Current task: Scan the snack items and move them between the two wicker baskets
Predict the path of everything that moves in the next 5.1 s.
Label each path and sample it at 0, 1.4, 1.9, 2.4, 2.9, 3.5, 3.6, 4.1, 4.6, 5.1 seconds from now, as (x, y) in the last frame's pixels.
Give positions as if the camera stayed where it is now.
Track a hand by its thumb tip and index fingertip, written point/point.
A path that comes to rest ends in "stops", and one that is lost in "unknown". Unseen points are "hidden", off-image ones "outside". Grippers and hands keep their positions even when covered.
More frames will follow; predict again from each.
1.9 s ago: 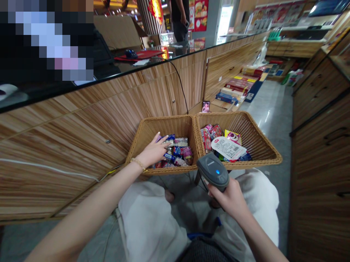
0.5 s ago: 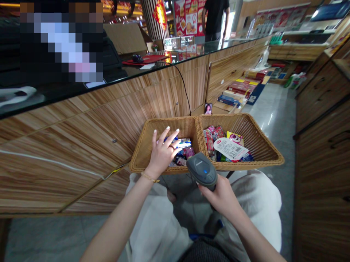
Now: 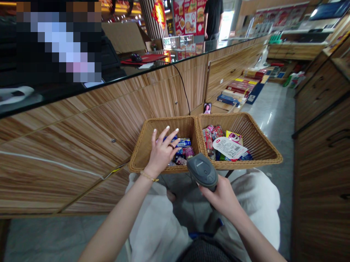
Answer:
gray handheld barcode scanner: (202, 171) (218, 166) (216, 167) (213, 167) (206, 166) (208, 167) (209, 167) (215, 170) (224, 164) (220, 160)
blue and white gum pack: (182, 143) (216, 139) stops
pink candy tube with cream cap: (189, 153) (189, 153) (187, 149) (187, 139) (188, 140) (188, 140) (188, 140) (199, 133) (219, 134) (219, 134)
left hand: (180, 148)/(182, 141) (186, 155)/(193, 143) (183, 153)/(186, 149) (182, 145)/(185, 135) (182, 146)/(186, 137) (182, 146)/(186, 138) (182, 146)/(186, 137) (194, 140)/(197, 130) (190, 136)/(194, 125) (184, 154)/(186, 151)
right hand: (203, 185)/(204, 187) (214, 178)/(215, 186) (212, 179)/(214, 188) (209, 179)/(211, 187) (205, 180)/(207, 185) (207, 181)/(209, 186) (208, 182)/(209, 187) (212, 183)/(214, 191) (219, 176)/(220, 184) (215, 171)/(218, 181)

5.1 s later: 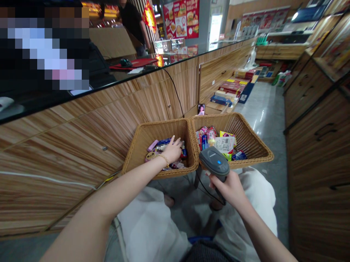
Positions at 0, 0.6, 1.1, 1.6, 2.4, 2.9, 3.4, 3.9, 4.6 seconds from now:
gray handheld barcode scanner: (214, 162) (211, 161) (208, 156) (199, 156) (194, 159) (195, 159) (201, 160) stops
blue and red gum pack: (183, 153) (180, 149) (179, 144) (175, 140) (177, 141) (177, 141) (186, 134) (216, 152) (216, 152)
left hand: (180, 157)/(181, 155) (180, 154)/(180, 151) (175, 148)/(175, 146) (173, 143)/(174, 139) (174, 144)/(174, 140) (174, 145)/(175, 140) (185, 137)/(184, 132) (183, 134)/(184, 125) (163, 150)/(165, 146)
right hand: (209, 174)/(212, 184) (207, 172)/(211, 182) (203, 169)/(206, 176) (197, 169)/(200, 174) (195, 171)/(198, 173) (195, 171)/(198, 174) (201, 173)/(204, 176) stops

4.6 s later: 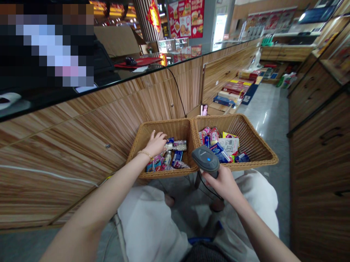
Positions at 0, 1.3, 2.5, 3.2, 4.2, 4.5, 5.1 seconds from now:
gray handheld barcode scanner: (206, 160) (206, 162) (203, 167) (200, 166) (202, 168) (207, 169) (208, 169)
small white candy bottle with colorful label: (166, 146) (177, 140) (175, 145) (179, 146) (181, 144) (207, 137) (207, 134)
left hand: (165, 149)/(167, 146) (178, 147)/(177, 139) (178, 150)/(178, 137) (177, 151)/(181, 140) (181, 150)/(181, 138) (204, 142)/(206, 130) (175, 135)/(173, 123)
right hand: (205, 173)/(207, 178) (204, 174)/(208, 179) (202, 179)/(205, 182) (199, 178)/(201, 181) (203, 181)/(205, 184) (207, 182)/(210, 185) (208, 183)/(211, 188)

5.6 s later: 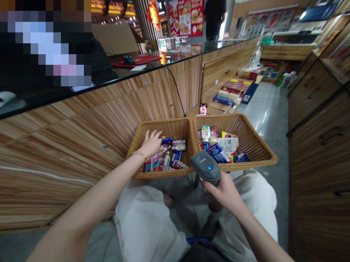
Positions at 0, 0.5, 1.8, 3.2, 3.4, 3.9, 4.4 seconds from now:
blue and purple gum pack: (167, 142) (170, 142) (183, 146) stops
left hand: (163, 147)/(165, 138) (174, 140)/(175, 140) (175, 148)/(178, 144) stops

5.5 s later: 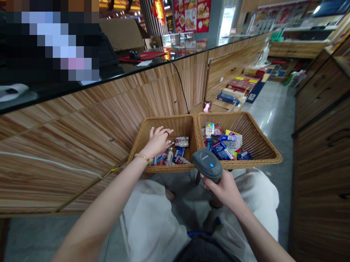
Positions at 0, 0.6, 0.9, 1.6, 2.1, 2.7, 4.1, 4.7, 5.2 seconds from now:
gray handheld barcode scanner: (208, 165) (209, 164) (210, 164) (208, 166) (203, 172) (202, 171) (201, 169) (199, 168) (198, 169)
blue and white gum pack: (179, 152) (179, 152) (179, 152) (173, 149) (181, 148) (178, 150) (177, 144) stops
left hand: (168, 140)/(174, 131) (179, 150)/(183, 155) (180, 151)/(181, 156) (169, 147)/(171, 147) (174, 149)/(175, 145) (170, 145)/(176, 141) (175, 148)/(174, 138) stops
right hand: (205, 177)/(207, 184) (207, 176)/(208, 181) (208, 174)/(211, 181) (206, 179)/(208, 185) (202, 186)/(203, 190) (201, 185)/(201, 188) (199, 182)/(200, 186) (198, 182)/(200, 186) (197, 183)/(200, 189)

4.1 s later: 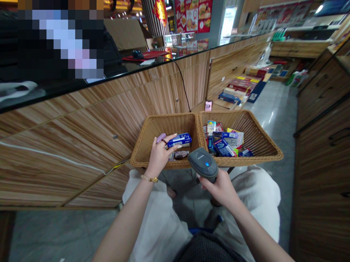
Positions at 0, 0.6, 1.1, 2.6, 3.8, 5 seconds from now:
gray handheld barcode scanner: (203, 164) (201, 164) (200, 165) (213, 163) (212, 161) (209, 161)
blue and white gum pack: (180, 140) (180, 140) (180, 141) (230, 128) stops
left hand: (177, 145)/(177, 136) (177, 145)/(177, 136) (179, 145)/(178, 137) (223, 133)/(222, 117) (182, 141)/(181, 138) (181, 141)/(179, 126)
right hand: (201, 177)/(202, 181) (200, 177)/(202, 181) (199, 178)/(202, 184) (211, 176)/(213, 182) (210, 173)/(212, 179) (208, 174)/(210, 179)

